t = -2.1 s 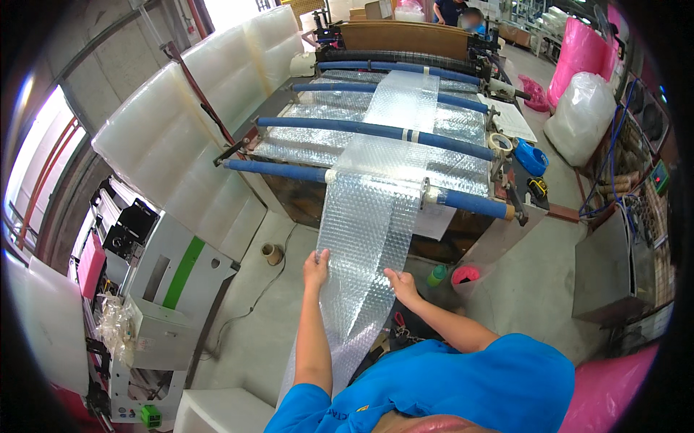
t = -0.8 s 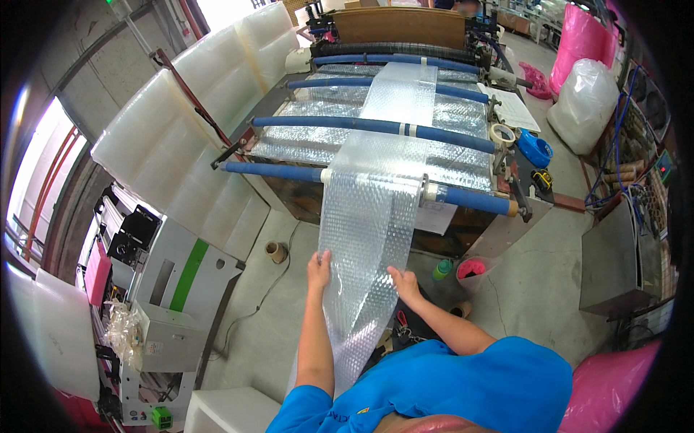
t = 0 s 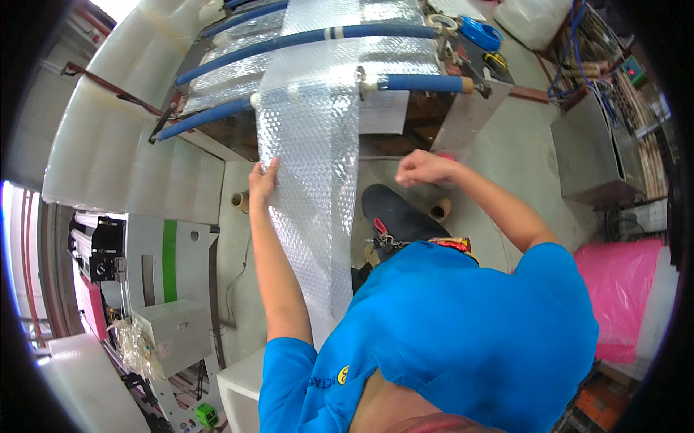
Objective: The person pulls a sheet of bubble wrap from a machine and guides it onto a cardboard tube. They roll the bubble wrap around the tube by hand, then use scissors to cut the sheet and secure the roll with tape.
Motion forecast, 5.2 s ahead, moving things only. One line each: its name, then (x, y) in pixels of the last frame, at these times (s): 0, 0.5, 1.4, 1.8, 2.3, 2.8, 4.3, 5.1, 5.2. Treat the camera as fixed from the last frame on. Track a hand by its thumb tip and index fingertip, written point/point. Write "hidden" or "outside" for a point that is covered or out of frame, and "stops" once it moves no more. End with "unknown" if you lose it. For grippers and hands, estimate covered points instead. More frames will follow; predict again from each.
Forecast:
clear bubble wrap sheet: (311, 168) (314, 166) (317, 158) (315, 155) (314, 147) (317, 143) (297, 160) (308, 159) (307, 157)
red snack packet: (451, 244) (454, 245) (447, 179) (429, 176) (410, 197) (393, 175) (460, 166) (442, 227) (441, 226)
left hand: (278, 157)/(274, 164) (279, 154)/(277, 160) (282, 155)/(279, 161) (282, 157)/(279, 165) (274, 141)/(275, 158) (286, 159)/(276, 164) (273, 185)/(269, 182) (283, 181)/(278, 183) (282, 178)/(277, 180)
right hand: (399, 181)/(404, 185) (453, 253)/(453, 241) (451, 184)/(446, 177) (428, 174)/(424, 166) (406, 194)/(403, 184) (377, 174)/(370, 149) (462, 167)/(467, 162) (447, 240)/(440, 229) (446, 238)/(439, 226)

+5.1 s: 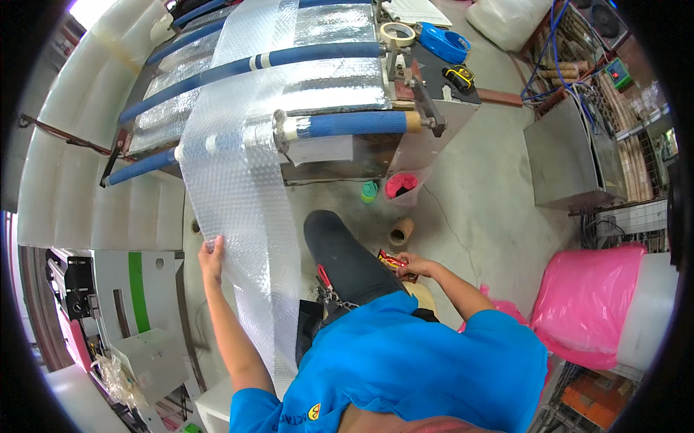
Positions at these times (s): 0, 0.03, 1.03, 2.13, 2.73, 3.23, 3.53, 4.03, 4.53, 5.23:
clear bubble wrap sheet: (244, 208) (242, 206) (185, 141) (217, 217) (226, 224) (245, 208) (241, 209) (241, 201) (228, 213) (242, 203)
red snack packet: (395, 263) (394, 262) (399, 184) stops
yellow and black tape measure: (458, 78) (458, 78) (458, 78) (445, 184) (417, 188) (397, 191) stops
left hand: (220, 236)/(217, 236) (218, 233)/(216, 233) (180, 207)/(183, 206) (201, 239)/(204, 239) (205, 238)/(206, 236) (218, 231)/(214, 232) (214, 209)/(209, 212) (212, 204)/(213, 210) (190, 212)/(197, 219) (220, 230)/(219, 230)
right hand: (400, 277)/(394, 264) (399, 274)/(393, 261) (394, 186)/(394, 185) (438, 184)/(454, 179) (400, 197)/(403, 185) (292, 219)/(293, 191) (272, 211)/(266, 208) (267, 200)/(266, 193) (256, 216)/(254, 209) (278, 218)/(273, 213)

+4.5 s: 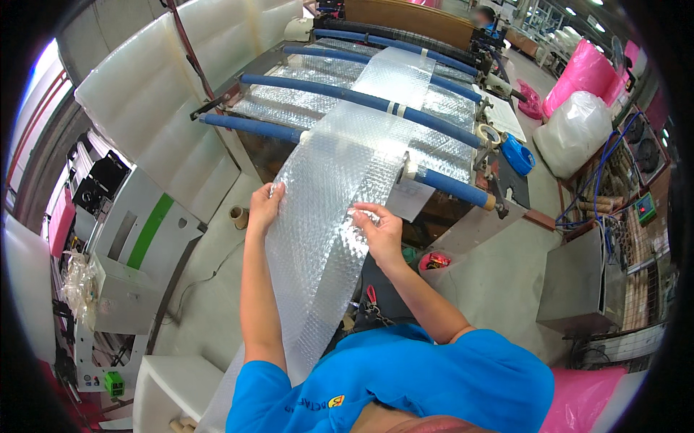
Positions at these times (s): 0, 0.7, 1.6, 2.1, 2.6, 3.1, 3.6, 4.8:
clear bubble wrap sheet: (323, 206) (330, 206) (329, 210) (338, 192) (336, 203) (330, 228) (313, 231) (299, 132)
cream plastic stool: (394, 341) (394, 341) (394, 341) (394, 341) (394, 341) (394, 341) (425, 383) (400, 402)
left hand: (283, 188)/(282, 198) (294, 219)/(290, 219) (293, 218)/(290, 221) (303, 198)/(296, 204) (301, 234)/(292, 237) (289, 260)/(284, 260) (274, 263)/(271, 263) (290, 221)/(288, 228)
right hand: (354, 217)/(353, 211) (360, 231)/(355, 225) (502, 187)/(502, 185) (416, 189)/(400, 192) (363, 237)/(357, 233) (377, 308)/(376, 305) (406, 364)/(420, 357) (434, 298)/(435, 296)

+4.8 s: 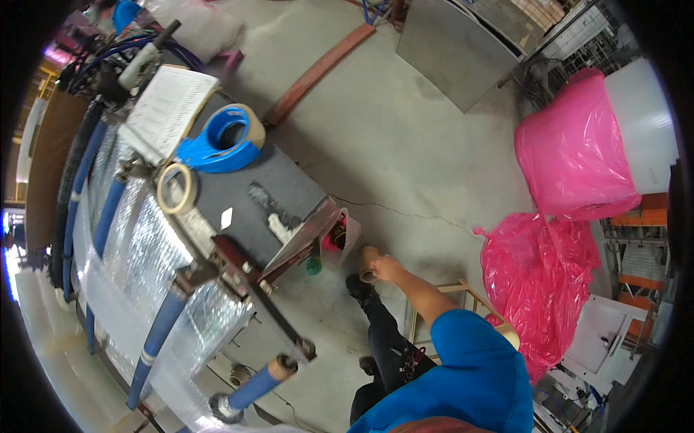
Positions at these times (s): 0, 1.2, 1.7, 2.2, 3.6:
clear bubble wrap sheet: (173, 384) (138, 359) (136, 368) (140, 353) (242, 404)
red snack packet: (337, 233) (364, 212) hidden hidden hidden
cream plastic stool: (461, 319) (461, 319) (461, 319) (461, 319) (383, 317)
translucent bucket with pink contents: (337, 238) (369, 219) hidden hidden (325, 238)
left hand: (257, 414)/(261, 411) (228, 398)/(231, 392) (224, 406)/(226, 399) (217, 415)/(218, 406) (229, 424)/(222, 423)
right hand: (375, 274)/(374, 268) (369, 238)/(371, 237) (334, 252)/(336, 243) (337, 269)/(330, 255) (386, 343)/(385, 337)

